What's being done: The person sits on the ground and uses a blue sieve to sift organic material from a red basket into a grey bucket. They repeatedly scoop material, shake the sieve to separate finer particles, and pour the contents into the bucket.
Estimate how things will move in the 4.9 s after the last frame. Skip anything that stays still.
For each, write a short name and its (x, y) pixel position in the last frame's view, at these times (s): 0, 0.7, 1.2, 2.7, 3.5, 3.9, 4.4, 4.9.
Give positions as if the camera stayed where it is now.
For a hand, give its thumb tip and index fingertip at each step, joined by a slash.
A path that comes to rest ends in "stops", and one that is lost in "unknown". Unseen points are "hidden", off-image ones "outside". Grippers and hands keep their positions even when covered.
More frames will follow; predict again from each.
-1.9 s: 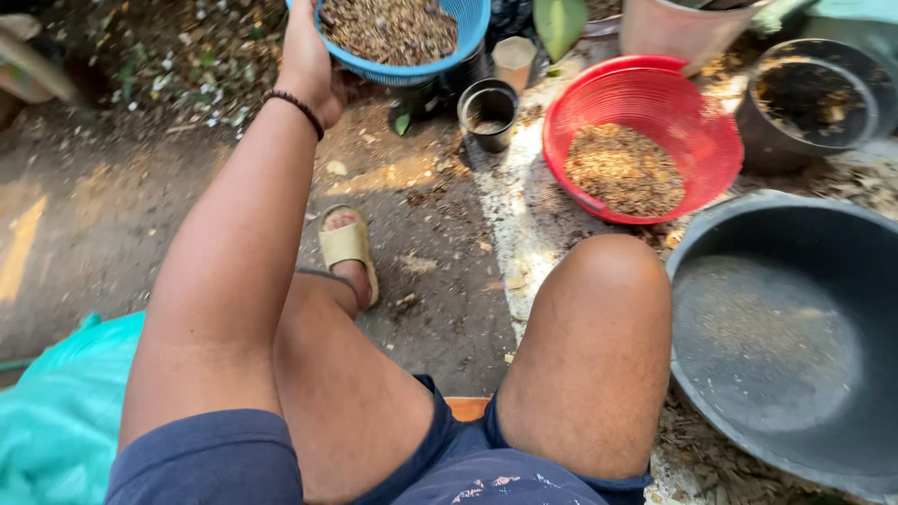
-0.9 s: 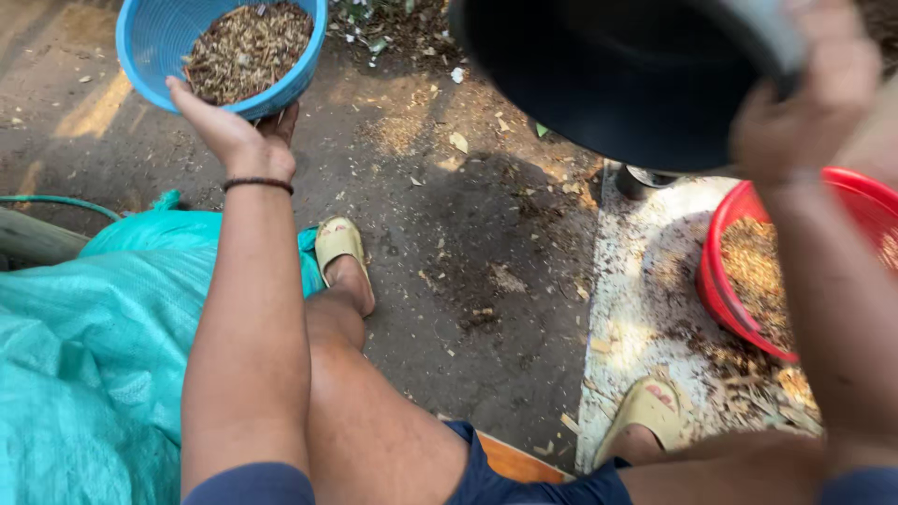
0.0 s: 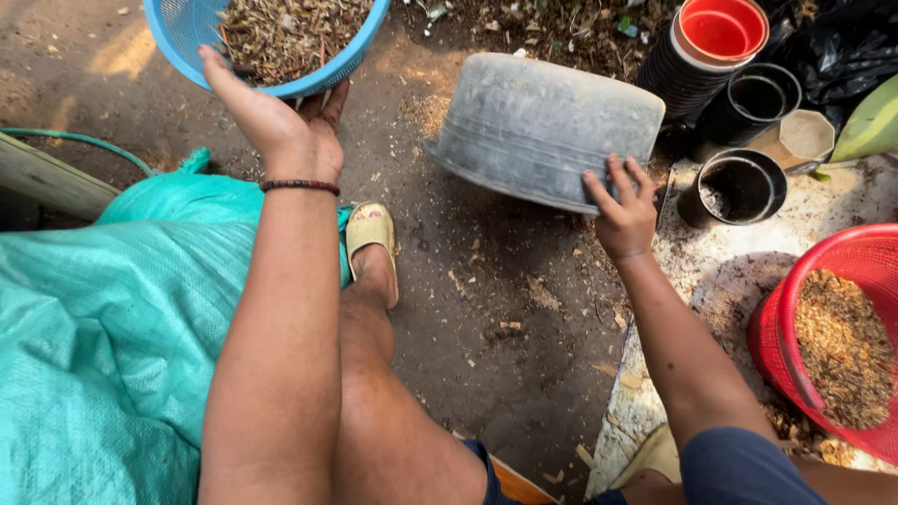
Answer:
blue plastic sieve: (267, 28) (273, 27) (282, 35) (585, 217) (572, 290) (573, 286) (570, 292) (567, 282)
grey plastic bucket: (547, 133) (553, 112) (536, 137) (527, 103) stops
left hand: (203, 60)/(249, 29) (212, 62)/(251, 35) (222, 53)/(258, 18) (539, 193)/(545, 192) (512, 265)/(542, 268) (505, 281)/(536, 283) (515, 276)/(548, 276) (520, 265)/(548, 264)
right hand: (605, 176)/(589, 168) (625, 164)/(605, 147) (598, 186)/(573, 167) (637, 251)/(625, 258) (612, 311)/(613, 304) (610, 306)/(607, 299) (613, 303)/(611, 296) (616, 290)/(612, 288)

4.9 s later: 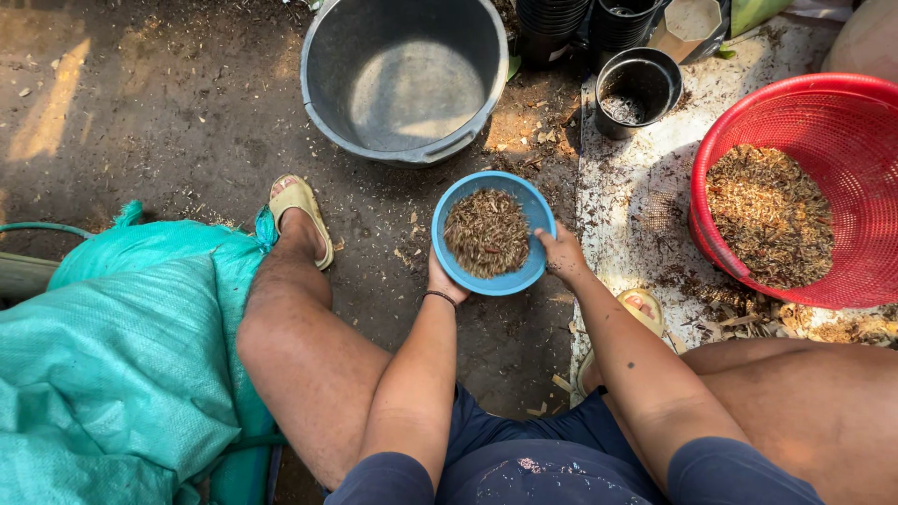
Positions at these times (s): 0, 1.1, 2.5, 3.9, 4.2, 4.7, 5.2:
blue plastic sieve: (492, 233) (501, 219) (501, 219) (528, 186) (509, 213) (498, 217) (502, 209)
left hand: (437, 230)/(468, 221) (428, 228)/(463, 222) (439, 228)/(467, 217) (423, 236)/(440, 242) (434, 222)/(455, 214) (434, 217)/(467, 209) (435, 214)/(465, 205)
right hand: (542, 226)/(541, 225) (544, 222)/(540, 219) (542, 219)/(538, 219) (571, 201)/(564, 205) (558, 209)/(554, 210) (552, 210)/(547, 211) (558, 204)/(552, 200)

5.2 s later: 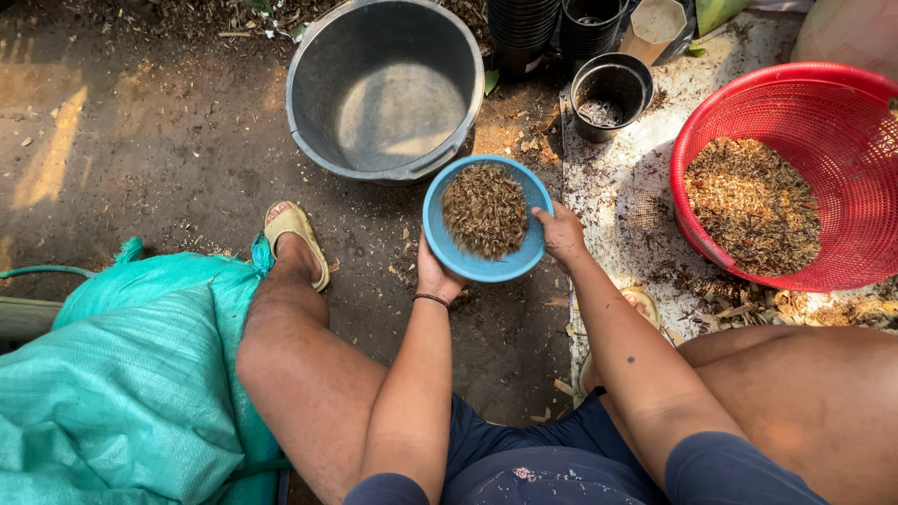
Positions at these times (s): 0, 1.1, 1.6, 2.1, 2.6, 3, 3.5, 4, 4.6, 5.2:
blue plastic sieve: (487, 217) (493, 199) (488, 185) (483, 190) (483, 185) (480, 182) (490, 180) (478, 190) (481, 168) (473, 197)
left hand: (421, 228)/(450, 217) (421, 222)/(443, 213) (414, 216)/(421, 209) (418, 204)/(424, 210) (414, 203)/(417, 201) (399, 200)/(431, 183) (413, 203)/(444, 190) (416, 201)/(448, 187) (408, 204)/(445, 186) (407, 212)/(439, 195)
right hand: (541, 208)/(535, 204) (541, 202)/(542, 201) (542, 193)/(540, 186) (538, 190)/(537, 190) (535, 188)/(535, 187) (540, 184)/(537, 180) (543, 192)/(540, 188) (533, 190)/(530, 182) (535, 178)/(529, 170) (529, 184)/(528, 174)

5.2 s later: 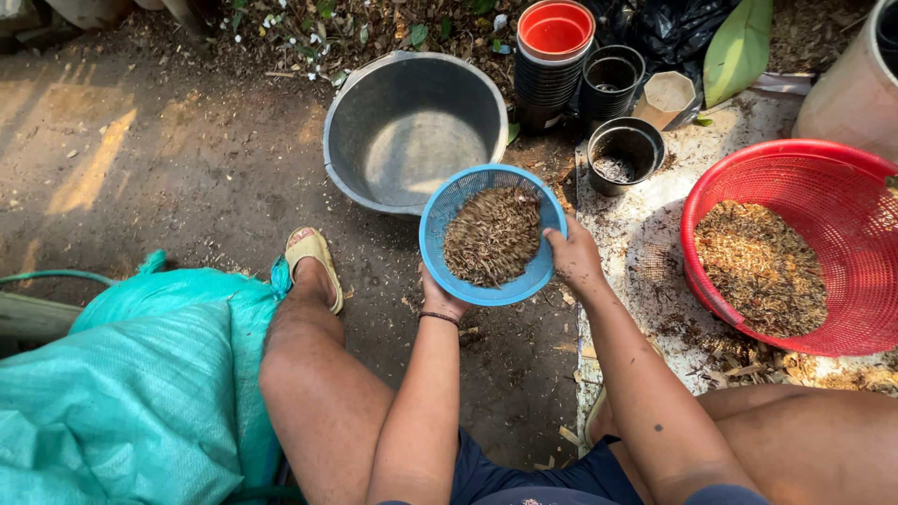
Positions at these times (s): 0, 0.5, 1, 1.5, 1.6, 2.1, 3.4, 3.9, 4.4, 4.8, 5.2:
blue plastic sieve: (492, 234) (492, 238) (499, 225) (493, 235) (498, 216) (495, 219) (494, 230) (496, 229) (485, 227) (487, 225) (494, 223)

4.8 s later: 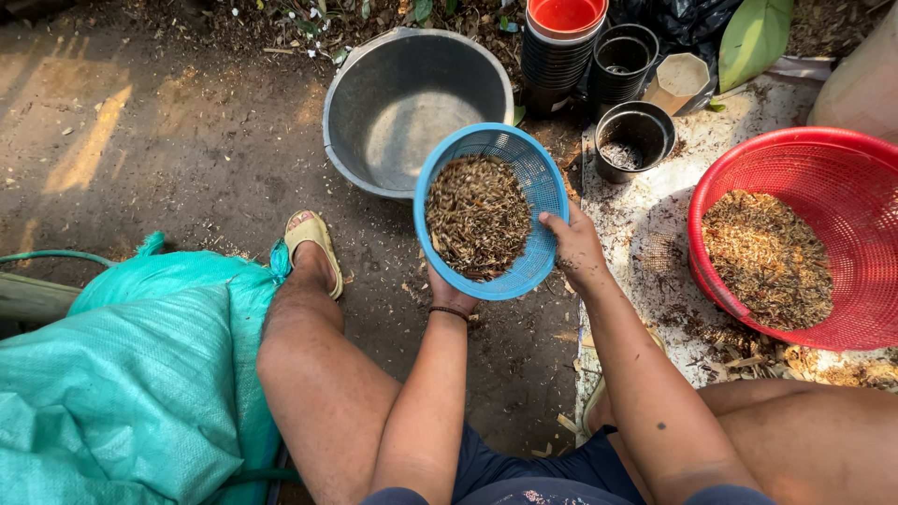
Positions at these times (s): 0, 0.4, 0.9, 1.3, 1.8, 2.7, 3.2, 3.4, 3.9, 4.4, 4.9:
blue plastic sieve: (491, 212) (498, 210) (483, 228) (483, 231) (487, 227) (492, 215) (495, 232) (502, 223) (507, 231) (506, 228) (501, 224)
left hand: (430, 239)/(460, 221) (428, 239)/(458, 221) (431, 239)/(463, 222) (431, 238)/(460, 221) (430, 238)/(460, 221) (432, 232)/(460, 216) (426, 238)/(460, 222) (430, 229)/(463, 212) (425, 237)/(469, 216) (426, 234)/(471, 215) (419, 222)/(437, 224)
right hand: (541, 218)/(536, 207) (544, 215)/(539, 205) (542, 220)/(540, 207) (541, 220)/(536, 211) (543, 220)/(539, 213) (545, 219)/(540, 213) (550, 221)/(549, 211) (550, 221)/(549, 214) (558, 221)/(555, 217) (556, 218)/(554, 218) (560, 212)/(558, 210)

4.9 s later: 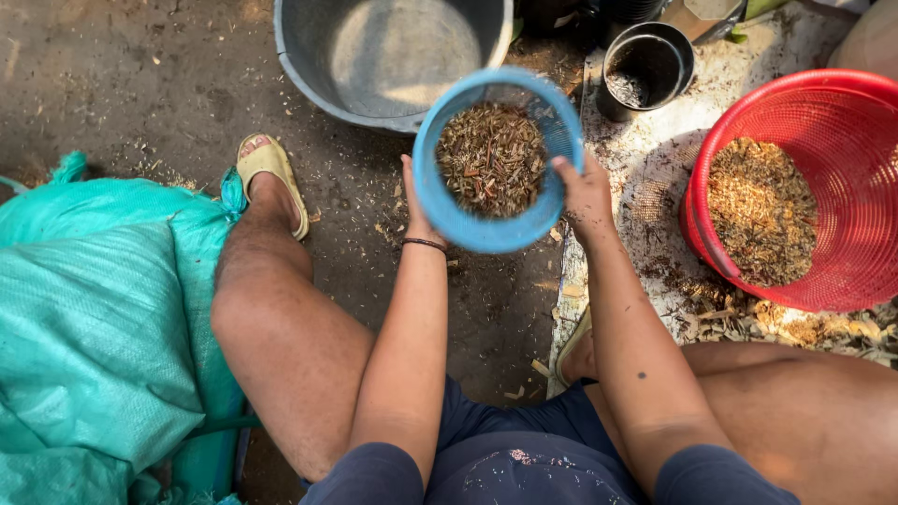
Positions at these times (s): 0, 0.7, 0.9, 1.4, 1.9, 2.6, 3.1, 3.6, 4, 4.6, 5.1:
blue plastic sieve: (498, 160) (507, 117) (495, 129) (502, 134) (506, 133) (507, 138) (513, 146) (547, 185) (556, 187) (557, 197) (553, 199)
handful of brown organic material: hidden hidden hidden hidden hidden hidden hidden (514, 179) (543, 177) (613, 143) hidden
left hand: (405, 153)/(423, 156) (381, 114)/(417, 89) (394, 131)/(438, 112) (396, 133)/(429, 123) (415, 132)/(436, 103) (423, 155)/(457, 147) (434, 160)/(473, 144) (463, 174)/(514, 169) (465, 179)/(520, 173) (474, 185)/(517, 182) (482, 189)/(513, 181)
right hand: (567, 150)/(563, 148) (599, 120)/(594, 112) (591, 125)/(588, 116) (595, 126)/(593, 117) (592, 125)/(590, 115) (585, 132)/(583, 119) (599, 125)/(631, 84) (507, 248)/(503, 173) (528, 205)/(528, 164) (573, 145)/(578, 129) (576, 149)/(564, 123)

